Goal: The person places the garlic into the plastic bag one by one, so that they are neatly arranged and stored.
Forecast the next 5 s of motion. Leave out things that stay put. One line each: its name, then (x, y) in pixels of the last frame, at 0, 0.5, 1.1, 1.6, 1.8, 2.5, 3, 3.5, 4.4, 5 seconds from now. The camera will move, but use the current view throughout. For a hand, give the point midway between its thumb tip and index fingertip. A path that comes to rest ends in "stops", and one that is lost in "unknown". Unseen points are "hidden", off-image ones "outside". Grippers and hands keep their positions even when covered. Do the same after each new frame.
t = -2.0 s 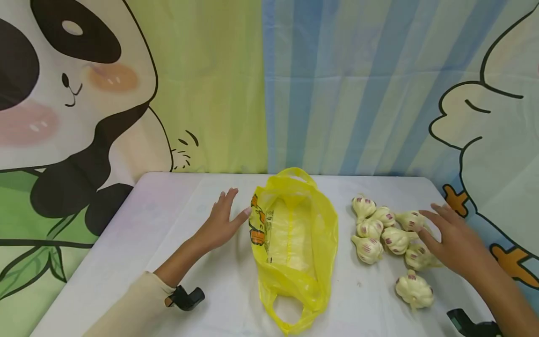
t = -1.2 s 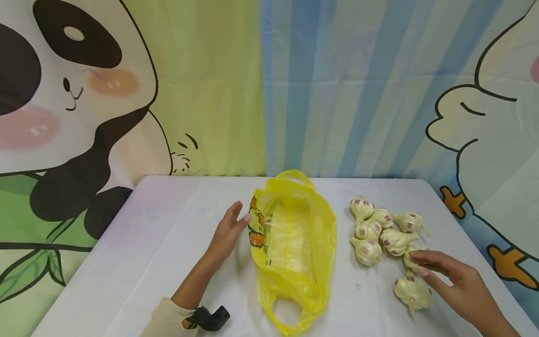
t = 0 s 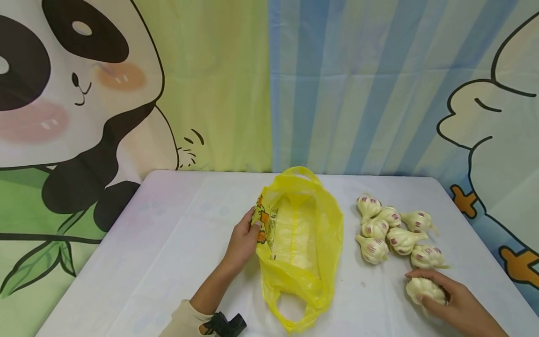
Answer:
white garlic bulb: (424, 292) (422, 289) (420, 283) (418, 264) (414, 256) (393, 238) (379, 223) (366, 206) (331, 186) (301, 191)
right hand: (409, 287) (408, 281) (407, 277) (411, 256) (408, 250) (386, 231) (371, 216) (358, 200) (320, 181) (289, 190)

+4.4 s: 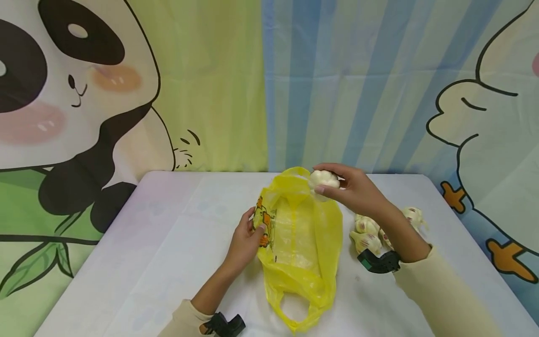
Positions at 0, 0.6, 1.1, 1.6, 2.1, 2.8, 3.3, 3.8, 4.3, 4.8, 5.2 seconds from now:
white garlic bulb: (324, 183) (296, 188) (290, 193) (289, 212) (289, 221) (290, 225) (295, 226) stops
right hand: (314, 178) (284, 188) (278, 195) (278, 212) (279, 222) (280, 224) (283, 219) (292, 205) (310, 209) (321, 217) (337, 220)

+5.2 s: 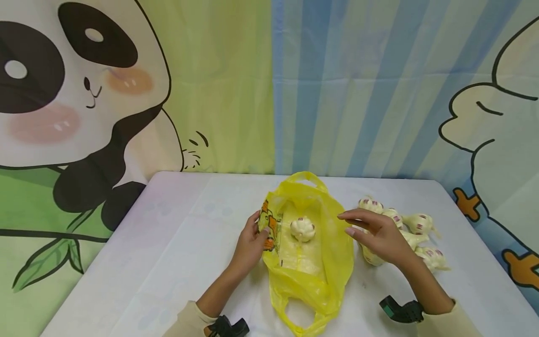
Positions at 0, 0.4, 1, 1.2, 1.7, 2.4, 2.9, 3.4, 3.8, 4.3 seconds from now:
right hand: (345, 225) (357, 228) (373, 231) (375, 232) (376, 232) (370, 238) (365, 247) (363, 251) (363, 250) (366, 247)

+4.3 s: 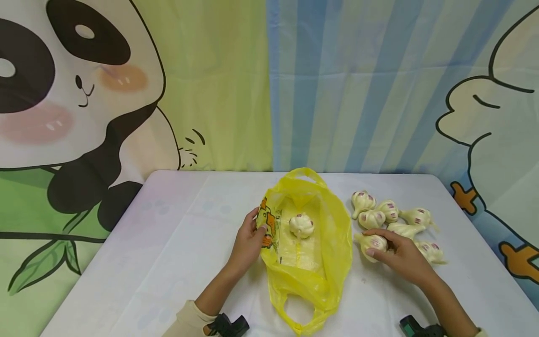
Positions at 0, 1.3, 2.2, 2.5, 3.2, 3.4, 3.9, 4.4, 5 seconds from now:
purple-streaked garlic bulb: (373, 246) (384, 225) (379, 208) (373, 206) (351, 201) (350, 198) (342, 199) (324, 197) (309, 202)
right hand: (365, 242) (377, 221) (370, 205) (364, 203) (342, 200) (340, 197) (332, 198) (315, 198) (298, 204)

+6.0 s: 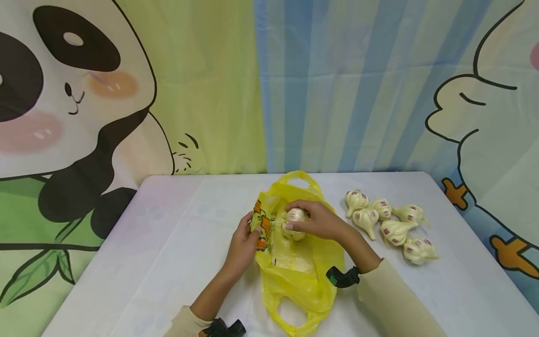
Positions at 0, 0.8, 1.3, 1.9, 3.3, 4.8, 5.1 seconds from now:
purple-streaked garlic bulb: (296, 218) (283, 251) stops
right hand: (283, 220) (285, 216) (294, 211) (319, 202) (366, 197) (347, 213) (348, 210)

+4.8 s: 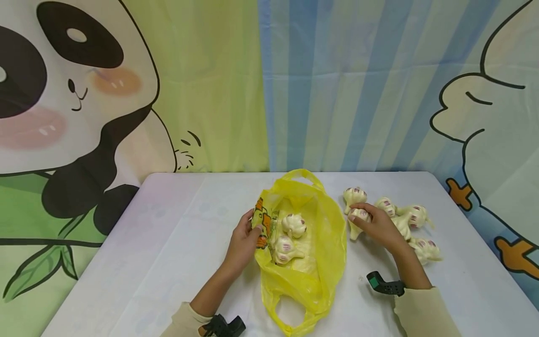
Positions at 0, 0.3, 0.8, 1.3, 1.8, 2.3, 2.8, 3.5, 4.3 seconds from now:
purple-streaked garlic bulb: (359, 218) (360, 216) (362, 211) (364, 205) (364, 197) (357, 187) (341, 185) (313, 195) (300, 215)
right hand: (350, 212) (351, 209) (352, 206) (355, 199) (354, 190) (348, 180) (332, 180) (301, 193) (288, 214)

